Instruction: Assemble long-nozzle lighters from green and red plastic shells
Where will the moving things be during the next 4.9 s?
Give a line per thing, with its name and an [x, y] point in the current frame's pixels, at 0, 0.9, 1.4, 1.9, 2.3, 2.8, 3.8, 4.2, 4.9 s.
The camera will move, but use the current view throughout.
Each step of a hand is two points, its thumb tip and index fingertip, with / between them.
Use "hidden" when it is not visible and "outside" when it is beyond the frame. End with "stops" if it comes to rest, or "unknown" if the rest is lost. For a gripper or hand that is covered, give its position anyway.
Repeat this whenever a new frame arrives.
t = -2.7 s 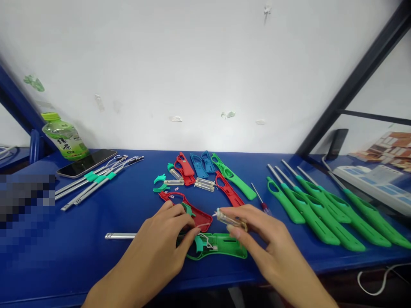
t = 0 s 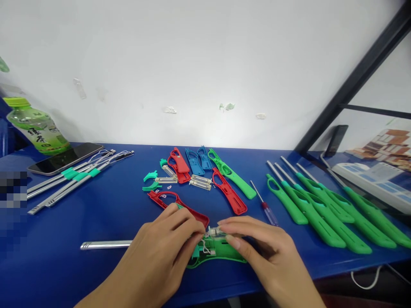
clear plastic fuel tank: [222, 232] [222, 232] [220, 235] [223, 234] [235, 240] [236, 244] [235, 250] stops
green lighter body with metal nozzle: [205, 250] [206, 252] [206, 255] [209, 255] [210, 256] stops
left hand: [197, 231]/[206, 240] [198, 227]/[206, 236] [198, 233]/[206, 242] [200, 227]/[207, 238] [193, 238]/[208, 229] [191, 244]/[205, 242] [176, 248]/[206, 244] [176, 247]/[206, 245] [172, 252]/[207, 242]
right hand: [227, 235]/[216, 232] [227, 233]/[216, 229] [227, 237]/[218, 236] [228, 235]/[218, 234] [235, 243]/[225, 235] [238, 243]/[229, 241] [240, 253]/[223, 246] stops

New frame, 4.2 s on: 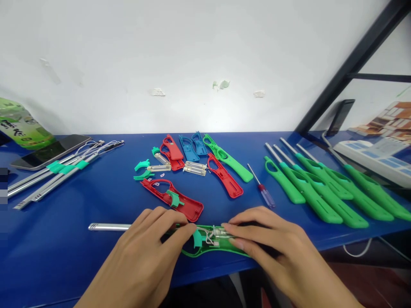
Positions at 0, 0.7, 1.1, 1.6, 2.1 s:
left hand: [168, 234]/[199, 230] [164, 238]/[200, 227] [165, 238]/[200, 229] [166, 232]/[195, 235] [165, 231]/[193, 236]
right hand: [232, 238]/[216, 229] [233, 238]/[215, 230] [228, 250]/[217, 238] [225, 249]/[210, 236] [224, 250]/[209, 238]

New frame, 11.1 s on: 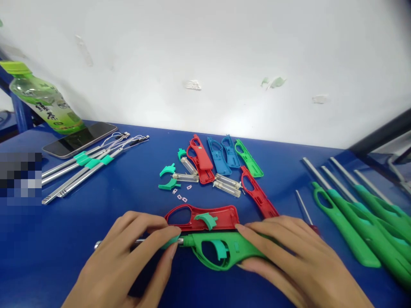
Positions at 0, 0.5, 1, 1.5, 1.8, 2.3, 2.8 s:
green lighter body with metal nozzle: [215, 255] [215, 255] [218, 264] [218, 264] [222, 260] [223, 260] [221, 267]
green plastic cover shell: [236, 247] [236, 249] [237, 259] [236, 260] [240, 255] [241, 256] [239, 263]
left hand: [163, 239]/[182, 234] [172, 244]/[190, 242] [170, 246]/[190, 250] [164, 250]/[185, 237] [168, 246]/[189, 238] [176, 248]/[190, 245] [181, 256]/[190, 260]
right hand: [250, 264]/[238, 235] [243, 263]/[235, 237] [245, 271]/[238, 243] [247, 272]/[239, 246] [253, 268]/[244, 242] [252, 268]/[243, 241] [258, 278]/[240, 249]

